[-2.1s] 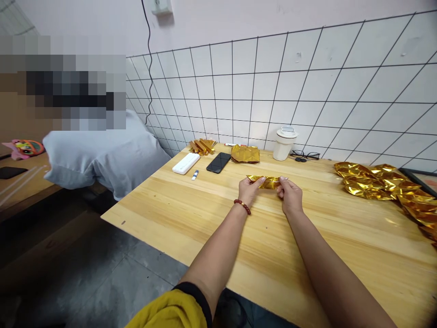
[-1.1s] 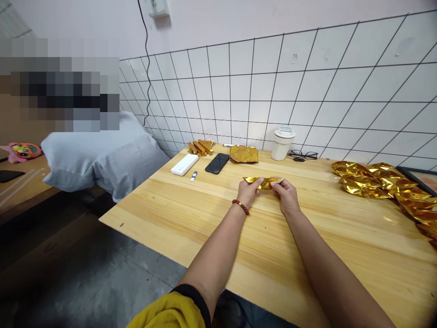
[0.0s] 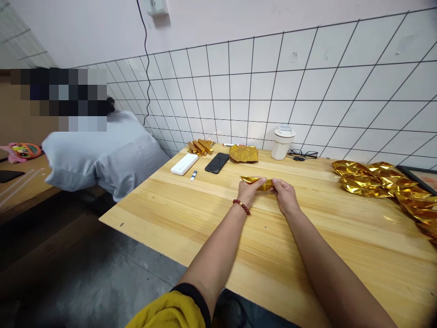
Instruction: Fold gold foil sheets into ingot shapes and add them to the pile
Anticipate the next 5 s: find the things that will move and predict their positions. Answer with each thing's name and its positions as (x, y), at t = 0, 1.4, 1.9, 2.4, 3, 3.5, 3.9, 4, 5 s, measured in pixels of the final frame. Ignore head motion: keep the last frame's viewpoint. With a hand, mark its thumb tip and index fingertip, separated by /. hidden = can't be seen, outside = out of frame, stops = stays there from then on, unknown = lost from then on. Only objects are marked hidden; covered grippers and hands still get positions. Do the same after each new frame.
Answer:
left hand: (267, 178)/(263, 178) (265, 177)/(261, 178) (252, 169)/(254, 174) (248, 168)/(251, 172) (260, 172)/(259, 174) (262, 174)/(261, 177) (264, 175)/(263, 178) (263, 173)/(262, 177) (252, 169)/(253, 174)

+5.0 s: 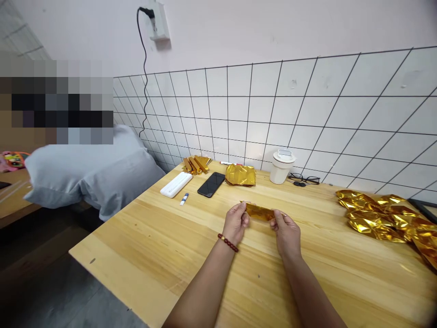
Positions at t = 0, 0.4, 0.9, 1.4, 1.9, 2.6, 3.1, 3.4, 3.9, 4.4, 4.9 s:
left hand: (247, 202)/(249, 205) (254, 205)/(251, 205) (255, 206)/(251, 206) (256, 207)/(252, 203) (250, 207)/(249, 200) stops

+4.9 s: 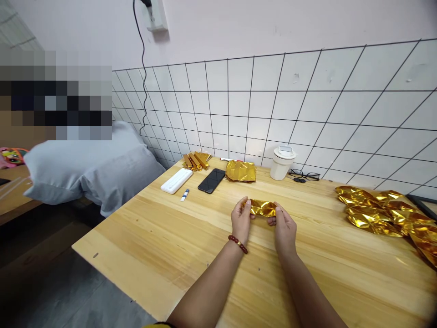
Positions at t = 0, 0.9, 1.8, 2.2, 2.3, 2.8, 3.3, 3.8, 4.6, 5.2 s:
left hand: (253, 200)/(249, 198) (263, 208)/(257, 203) (254, 201)/(257, 200) (252, 200)/(259, 201) (254, 201)/(260, 202) (251, 200)/(255, 197) (260, 204)/(264, 203) (261, 205)/(265, 203) (259, 204)/(261, 199) (258, 204)/(263, 202)
right hand: (276, 206)/(273, 203) (266, 211)/(271, 201) (281, 206)/(271, 211) (280, 206)/(271, 208) (282, 206)/(273, 204) (281, 206)/(270, 208) (284, 205)/(272, 210) (282, 206)/(273, 215) (286, 205)/(274, 207) (283, 205)/(275, 214)

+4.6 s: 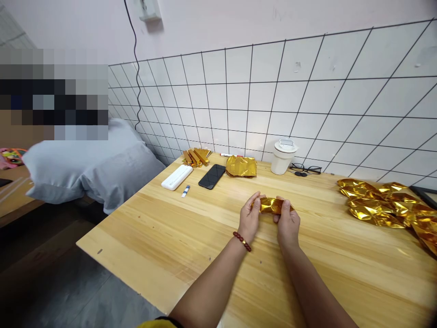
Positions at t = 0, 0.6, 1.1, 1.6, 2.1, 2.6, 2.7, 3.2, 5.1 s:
gold foil ingot: (271, 205) (271, 206) (271, 206) (273, 206) (271, 206) (262, 198) (263, 200) (261, 206) (266, 206)
left hand: (260, 198)/(262, 193) (259, 199)/(264, 197) (259, 198)/(265, 197) (263, 200)/(267, 197) (262, 199)/(266, 198) (244, 191)/(250, 190) (247, 191)/(252, 191) (255, 195)/(253, 191) (256, 196)/(258, 193)
right hand: (287, 199)/(275, 201) (284, 199)/(276, 208) (283, 199)/(275, 208) (286, 199)/(279, 210) (285, 199)/(277, 211) (288, 200)/(280, 196) (293, 200)/(283, 196) (285, 199)/(271, 206) (280, 200)/(270, 203)

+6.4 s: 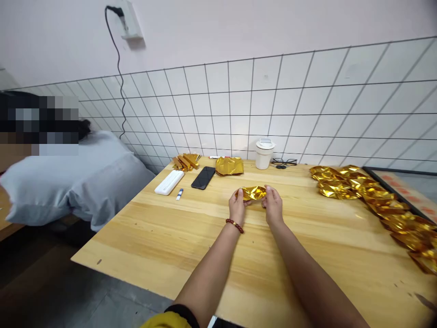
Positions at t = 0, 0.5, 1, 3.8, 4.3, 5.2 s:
gold foil ingot: (254, 193) (267, 201) (336, 197) stops
left hand: (242, 187)/(244, 189) (252, 222)/(241, 203) (256, 274)/(256, 251) unknown
right hand: (268, 187)/(264, 187) (289, 202)/(286, 206) unknown

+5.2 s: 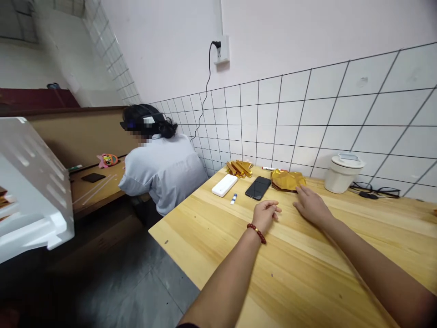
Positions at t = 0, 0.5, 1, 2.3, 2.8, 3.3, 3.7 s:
gold foil sheet with brown paper back: (288, 180) (289, 181) (289, 180) (278, 183) (279, 215) (277, 227) (289, 236)
left hand: (276, 207)/(279, 205) (278, 209)/(282, 208) (278, 210)/(282, 208) (276, 207)/(272, 198) (285, 223)/(259, 196) (271, 235)/(264, 223) (276, 243)/(272, 230)
right hand: (296, 201)/(296, 187) (290, 190)/(287, 186) (289, 191)/(289, 188) (287, 194)/(277, 191) (296, 228)/(282, 221) (310, 240)/(331, 218) (308, 249)/(301, 246)

